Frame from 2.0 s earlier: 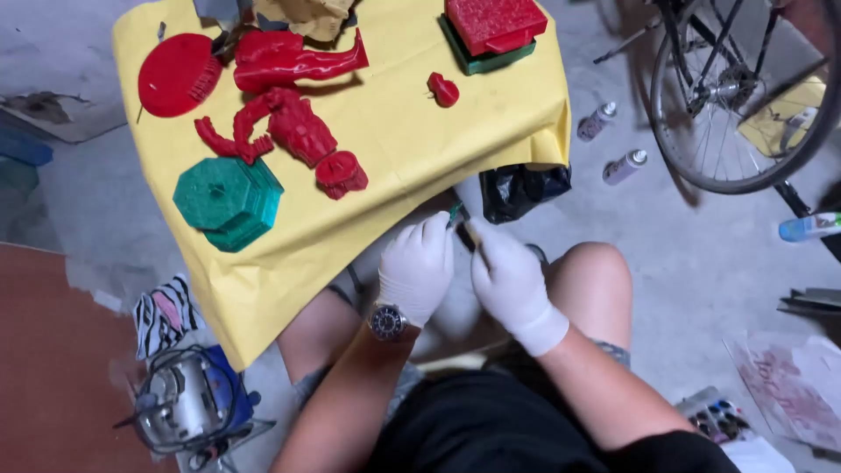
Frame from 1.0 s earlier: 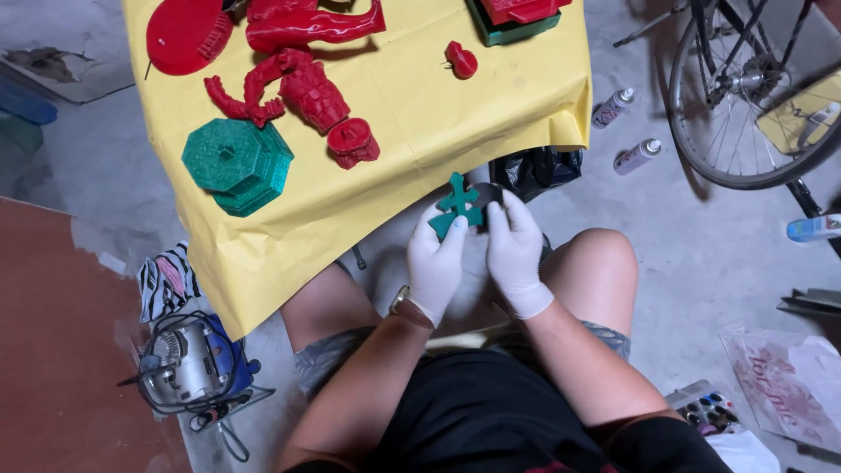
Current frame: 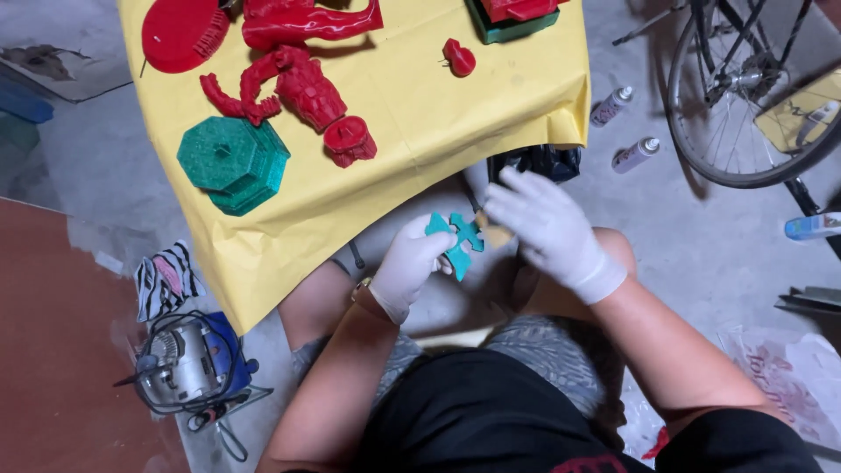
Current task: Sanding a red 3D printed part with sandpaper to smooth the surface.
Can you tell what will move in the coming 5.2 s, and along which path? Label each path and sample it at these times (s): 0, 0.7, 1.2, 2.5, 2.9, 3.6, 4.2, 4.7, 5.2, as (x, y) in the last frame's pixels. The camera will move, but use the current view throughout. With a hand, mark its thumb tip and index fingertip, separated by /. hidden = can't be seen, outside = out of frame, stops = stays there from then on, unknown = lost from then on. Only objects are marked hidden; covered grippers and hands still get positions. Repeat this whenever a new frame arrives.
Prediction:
green 3D printed cross: (455, 243) (451, 240) (455, 234) (454, 225) (455, 200) (466, 213) (466, 211) (472, 237) (473, 234)
small piece of sandpaper: (491, 230) (470, 231) (489, 222) (470, 210) (485, 228) (490, 226) (484, 227) (489, 222) (500, 227)
left hand: (463, 237)/(464, 231) (463, 240)/(460, 255) (460, 238)/(458, 237) (458, 227)/(456, 218) (447, 220)/(446, 194) (455, 228)/(467, 207) (452, 222)/(467, 203) (456, 244)/(481, 222) (458, 232)/(480, 218)
right hand: (517, 232)/(488, 206) (494, 235)/(463, 214) (512, 222)/(482, 206) (493, 220)/(471, 188) (493, 232)/(474, 223) (490, 224)/(478, 214) (496, 236)/(482, 210) (508, 243)/(488, 207) (518, 256)/(499, 206)

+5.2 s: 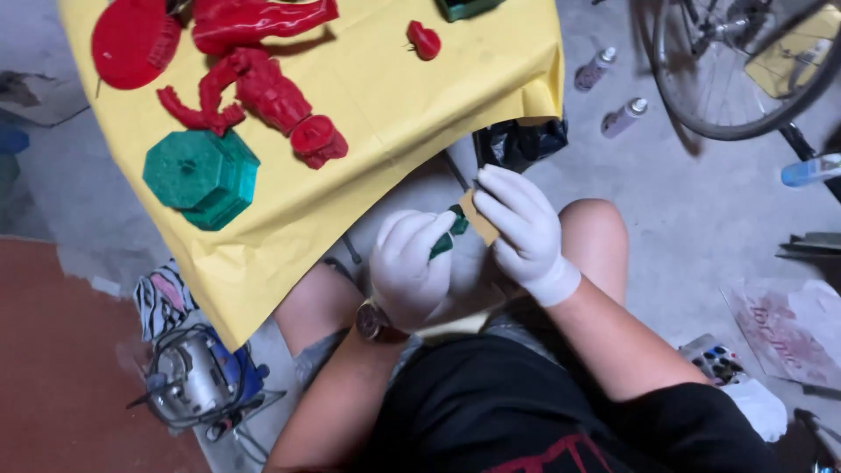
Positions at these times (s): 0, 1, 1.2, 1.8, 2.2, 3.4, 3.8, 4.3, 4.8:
green 3D printed cross: (448, 230) (432, 216) (435, 222) (433, 216) (443, 215) outside (392, 11) stops
small piece of sandpaper: (478, 217) (479, 215) (473, 209) (474, 197) (494, 209) (480, 192) (485, 199) (464, 221) (468, 208)
left hand: (433, 229)/(454, 212) (428, 218)/(439, 213) (433, 219)/(441, 221) (440, 200)/(438, 211) (449, 215)/(454, 208) outside (483, 170)/(484, 147) (439, 221)/(437, 205) (345, 154)/(299, 115)
right hand: (499, 245)/(475, 195) (503, 219)/(472, 193) (499, 238)/(469, 189) (493, 236)/(473, 189) (507, 232)/(495, 194) (480, 201)/(471, 179) (481, 204)/(481, 184) (453, 219)/(459, 214) (466, 205)/(467, 204)

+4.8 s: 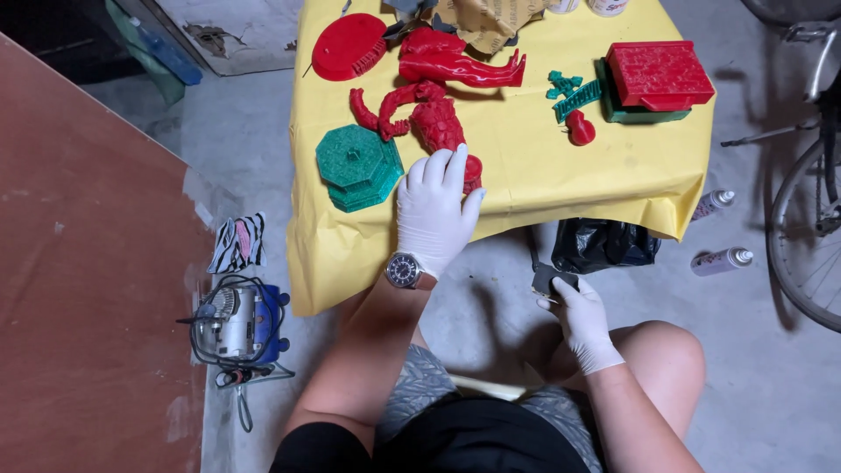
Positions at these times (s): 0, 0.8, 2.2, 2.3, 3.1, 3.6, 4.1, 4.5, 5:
small piece of sandpaper: (552, 281) (551, 275) (520, 284) (517, 285) (544, 290) (515, 297) (524, 289) (516, 289) (527, 292)
short red 3D printed figure part: (470, 173) (503, 285) (498, 295) (505, 290) (507, 289) (505, 298) (504, 287) (501, 275) (503, 271)
left hand: (481, 191)/(463, 147) (498, 270)/(506, 276) (505, 276)/(504, 290) (508, 278)/(506, 291) (505, 269)/(505, 285) (504, 278)/(506, 285) (503, 275)/(496, 280) (508, 268)/(497, 272) (514, 274)/(492, 264)
right hand: (551, 277)/(553, 276) (556, 279)/(553, 262) (505, 299)/(495, 280) (515, 302)/(505, 278) (545, 291)/(532, 265) (523, 303)/(506, 277) (535, 298)/(517, 273) (524, 291)/(514, 265) (538, 291)/(536, 275)

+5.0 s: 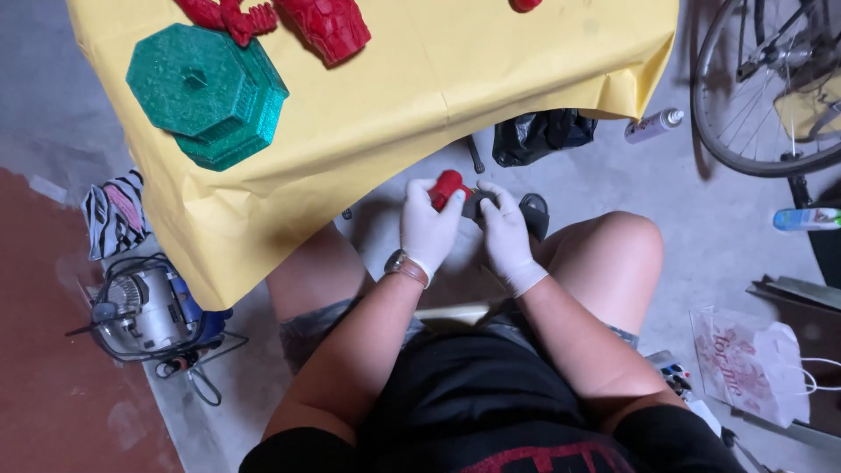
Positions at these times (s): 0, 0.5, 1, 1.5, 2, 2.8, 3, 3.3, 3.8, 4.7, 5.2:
small piece of sandpaper: (477, 205) (482, 206) (496, 186) (467, 186) (468, 200) (474, 194) (481, 194) (479, 207) (473, 193) (482, 209) (488, 201)
short red 3D printed figure part: (448, 189) (460, 196) (458, 200) (454, 200) (455, 205) (458, 204) (449, 196) (454, 200) (464, 204) (470, 221) (467, 210)
left hand: (461, 191)/(434, 183) (474, 203)/(445, 184) (465, 194)/(456, 189) (462, 188)/(458, 186) (461, 203)/(454, 204) (462, 198)/(460, 200) (449, 192)/(453, 195) (450, 191)/(458, 197) (474, 203)/(463, 202) (470, 224)/(459, 209) (471, 226)/(462, 197)
right hand: (488, 202)/(483, 184) (474, 198)/(477, 190) (497, 184)/(489, 189) (476, 199)/(469, 177) (476, 199)/(466, 183) (485, 197)/(473, 178) (488, 201)/(476, 183) (486, 209)/(474, 193) (480, 205)/(469, 184) (484, 208)/(474, 189) (497, 205)/(481, 191)

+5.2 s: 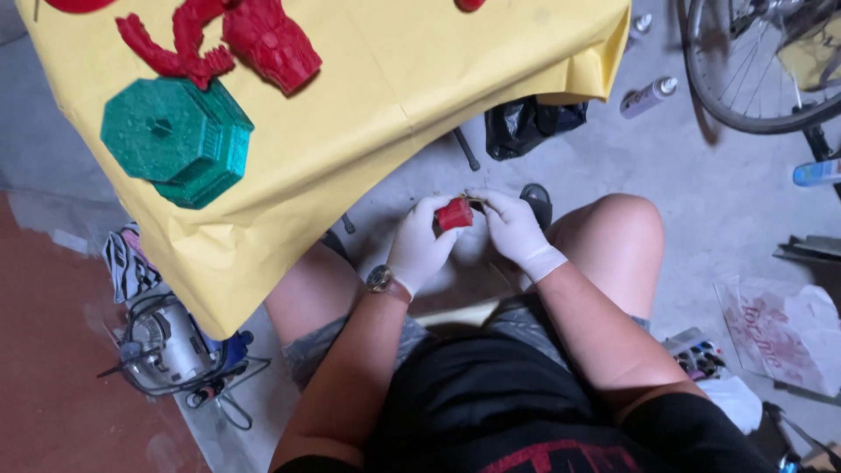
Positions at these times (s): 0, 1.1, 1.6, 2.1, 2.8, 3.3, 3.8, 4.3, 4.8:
small piece of sandpaper: (474, 202) (478, 196) (472, 200) (468, 200) (471, 198) (467, 192) (465, 187) (460, 202) (468, 199)
short red 3D printed figure part: (453, 214) (217, 136) (130, 109) (128, 121) stops
red 3D printed torso: (272, 45) (272, 45) (272, 45) (272, 45) (260, 28) (337, 102) (426, 203) (433, 197) (445, 204)
left hand: (460, 230)/(447, 203) (245, 140)/(173, 98) (182, 96)/(108, 94) (197, 153)/(34, 94) (311, 50)/(227, 6) (378, 125)/(272, 40) (423, 186)/(408, 192) (449, 198)/(411, 181) (457, 211)/(424, 187)
right hand: (485, 205)/(467, 194) (485, 197)/(477, 177) (481, 199)/(472, 181) (478, 197)/(468, 181) (475, 189)/(470, 181) (474, 181)/(468, 172) (476, 187)/(465, 169) (460, 197)/(451, 189) (470, 195)/(465, 190)

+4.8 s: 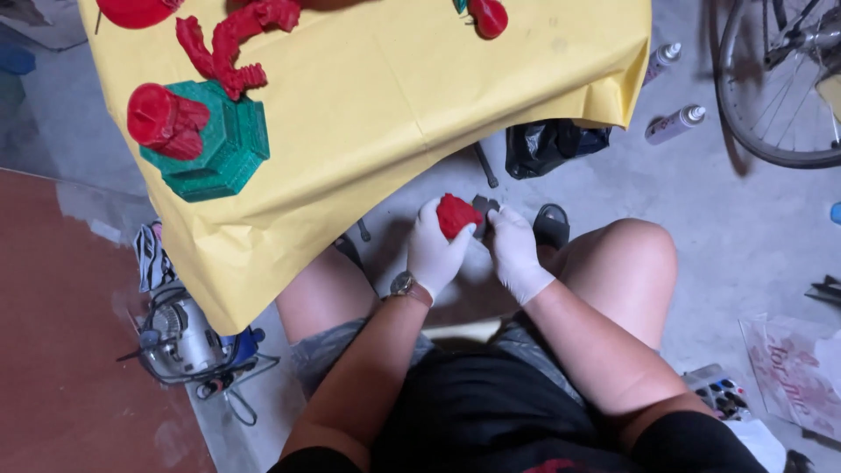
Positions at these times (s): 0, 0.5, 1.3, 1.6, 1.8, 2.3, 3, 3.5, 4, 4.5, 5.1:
small piece of sandpaper: (484, 214) (484, 217) (487, 213) (479, 222) (503, 198) (464, 212) (467, 206) (479, 204) (488, 211) (482, 227) (503, 213)
red 3D printed torso: (459, 217) (455, 211) (464, 217) (448, 206) (440, 209) (446, 216) (448, 216) (453, 215) (459, 214) (457, 210) (442, 206)
left hand: (471, 225)/(440, 200) (468, 218)/(438, 195) (478, 228)/(448, 199) (465, 212)/(435, 191) (447, 198)/(435, 199) (444, 195)/(448, 203) (447, 197)/(438, 202) (453, 203)/(443, 201) (467, 214)/(444, 201) (466, 208)/(443, 195) (422, 192)/(441, 203)
right hand: (486, 210)/(481, 204) (483, 212)/(478, 210) (487, 210)/(483, 208) (474, 220)/(471, 219) (516, 194)/(508, 188) (480, 220)/(467, 203) (480, 211)/(468, 199) (489, 204)/(476, 194) (491, 210)/(483, 206) (482, 210)/(475, 208) (503, 210)/(509, 181)

